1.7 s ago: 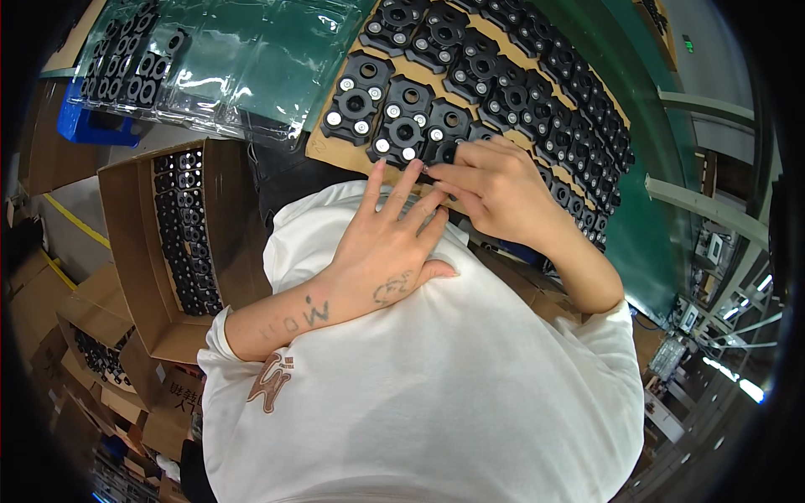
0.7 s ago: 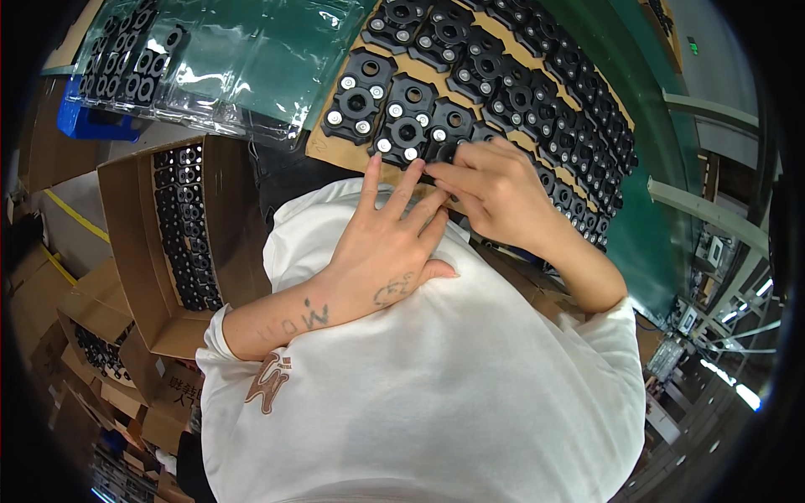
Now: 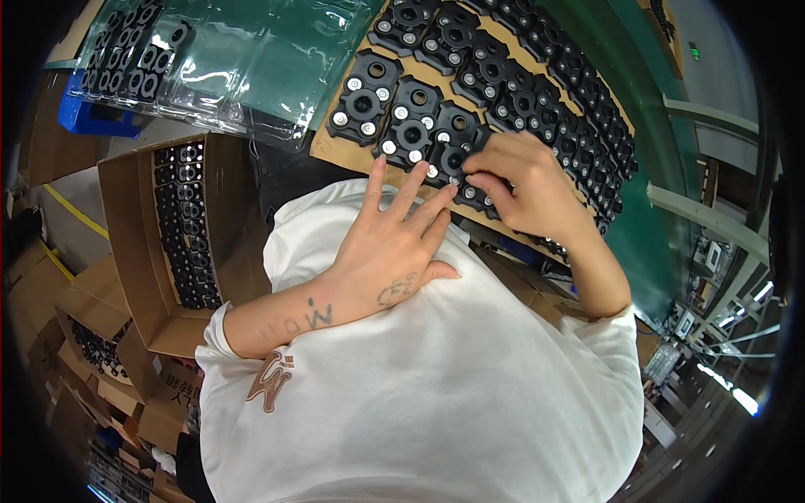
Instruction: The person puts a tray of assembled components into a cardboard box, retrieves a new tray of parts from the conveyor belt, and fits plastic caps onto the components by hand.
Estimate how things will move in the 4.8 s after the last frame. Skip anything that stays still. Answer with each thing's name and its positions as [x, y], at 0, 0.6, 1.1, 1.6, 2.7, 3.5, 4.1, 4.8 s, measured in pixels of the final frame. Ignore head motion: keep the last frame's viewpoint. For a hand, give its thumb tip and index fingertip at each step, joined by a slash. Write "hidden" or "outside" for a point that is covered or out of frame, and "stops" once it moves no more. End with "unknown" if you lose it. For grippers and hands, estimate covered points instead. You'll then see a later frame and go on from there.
black plastic ring cap: hidden hidden hidden hidden hidden [128, 56] [147, 53] [268, 61]
black plastic ring cap: hidden hidden hidden hidden [179, 14] [280, 3] [319, 9] [319, 9]
black plastic ring cap: hidden hidden hidden hidden [180, 18] [266, 12] [287, 50] [287, 50]
black plastic ring cap: hidden hidden hidden hidden [178, 21] [260, 14] [294, 76] [294, 76]
left hand: [456, 271]/[442, 210] [457, 269]/[440, 214] [448, 267]/[431, 210] [182, 92]/[173, 61] outside outside [158, 61]/[157, 39] outside
right hand: [484, 182]/[471, 172] [473, 171]/[462, 140] [460, 171]/[452, 132] [462, 198]/[464, 121] [413, 226]/[419, 178] [428, 220]/[438, 171] [425, 218]/[436, 173] [443, 227]/[459, 184]

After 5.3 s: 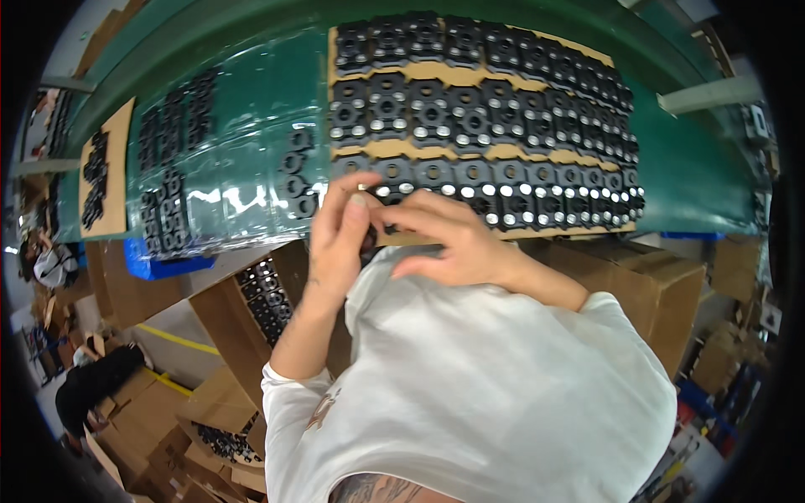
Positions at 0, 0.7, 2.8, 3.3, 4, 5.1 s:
black plastic ring cap: [369, 236] [474, 198] [465, 202] [467, 202] [468, 199] [457, 201]
left hand: [354, 192]/[377, 177] [471, 277]/[468, 247] unknown
right hand: [403, 258]/[396, 234] [498, 191]/[489, 176] [479, 224]/[475, 218] [495, 214]/[482, 212] [466, 211]/[475, 191] [461, 204]/[466, 188]

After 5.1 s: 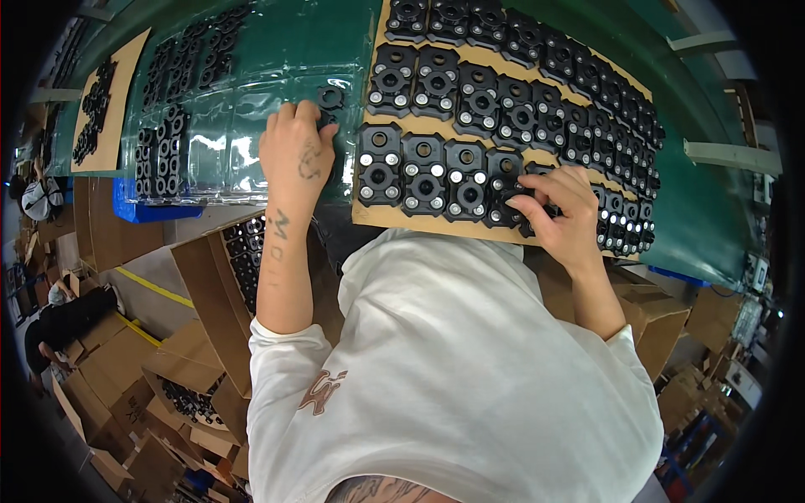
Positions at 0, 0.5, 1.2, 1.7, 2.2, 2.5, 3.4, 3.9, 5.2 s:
black plastic ring cap: [323, 121] [514, 209] [554, 206] stops
left hand: [323, 127]/[313, 121] [508, 234]/[507, 198] [513, 260]/[546, 222] [513, 259]/[540, 223] unknown
right hand: [511, 201]/[519, 187] [510, 226]/[512, 190] [552, 221]/[556, 193] [546, 220]/[556, 189] [559, 213]/[562, 184] [550, 219]/[544, 193] [554, 217]/[551, 187] [559, 220]/[556, 184] [567, 217]/[565, 181]

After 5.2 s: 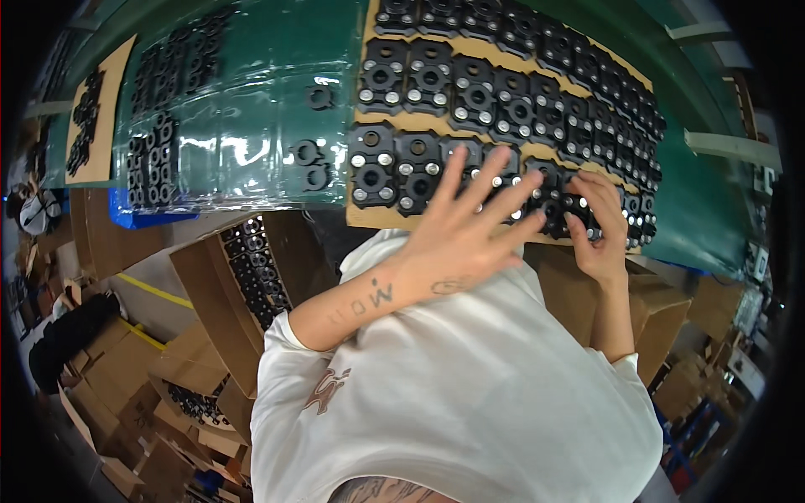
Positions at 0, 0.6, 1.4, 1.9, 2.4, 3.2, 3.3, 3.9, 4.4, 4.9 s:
black plastic ring cap: [320, 97] [307, 93] [327, 118] [530, 173] [565, 121] stops
left hand: [504, 249]/[527, 212] [336, 105]/[328, 103] [336, 131]/[339, 113] [541, 195]/[540, 164] [546, 181]/[558, 139] [544, 176]/[550, 132] stops
right hand: [569, 221]/[567, 183] [556, 202]/[553, 174] [537, 193]/[531, 168] [549, 186]/[547, 170] [572, 127]/[567, 107] [568, 118]/[569, 108] [577, 116]/[576, 108] [582, 120]/[568, 106] [582, 115]/[564, 93] [579, 117]/[560, 91]

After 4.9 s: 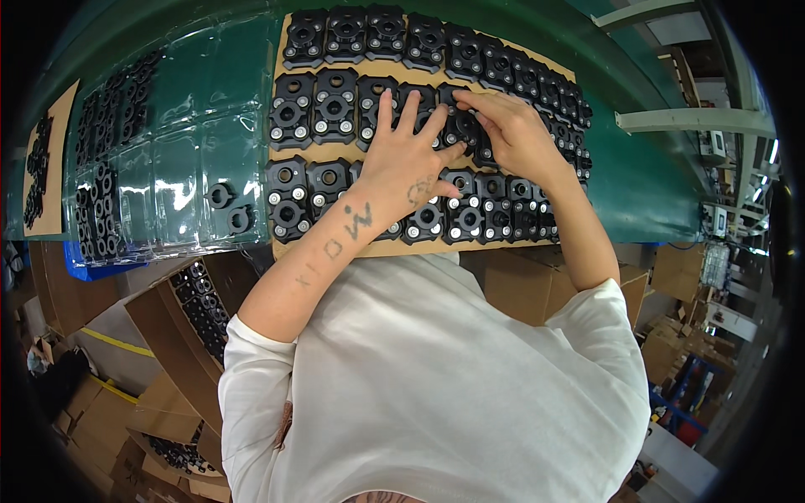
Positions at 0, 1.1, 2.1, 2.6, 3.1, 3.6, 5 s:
black plastic ring cap: [220, 195] [220, 195] [222, 192] [205, 179] [241, 144] [467, 47] [458, 43]
right hand: [485, 119]/[461, 97] [496, 128]/[470, 104] [485, 124]/[455, 95] [450, 150]/[420, 123] [455, 160]/[429, 128] [483, 69]/[478, 48] [467, 52]/[474, 41]

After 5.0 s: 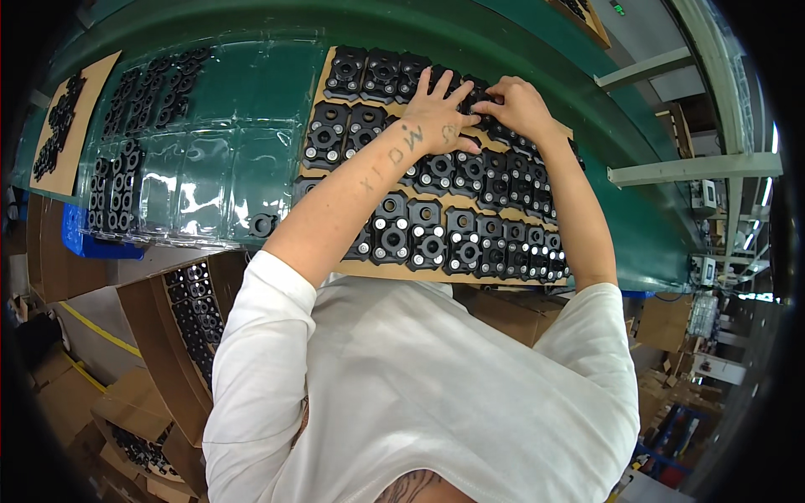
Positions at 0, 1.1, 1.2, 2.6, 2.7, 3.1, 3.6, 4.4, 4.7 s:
right hand: [482, 104]/[489, 96] [498, 114]/[493, 112] [492, 108]/[488, 107] [489, 104]/[495, 102] [487, 107]/[492, 101] [484, 109]/[490, 101] [482, 114]/[486, 97] [478, 102]/[498, 109] [479, 97]/[501, 111]

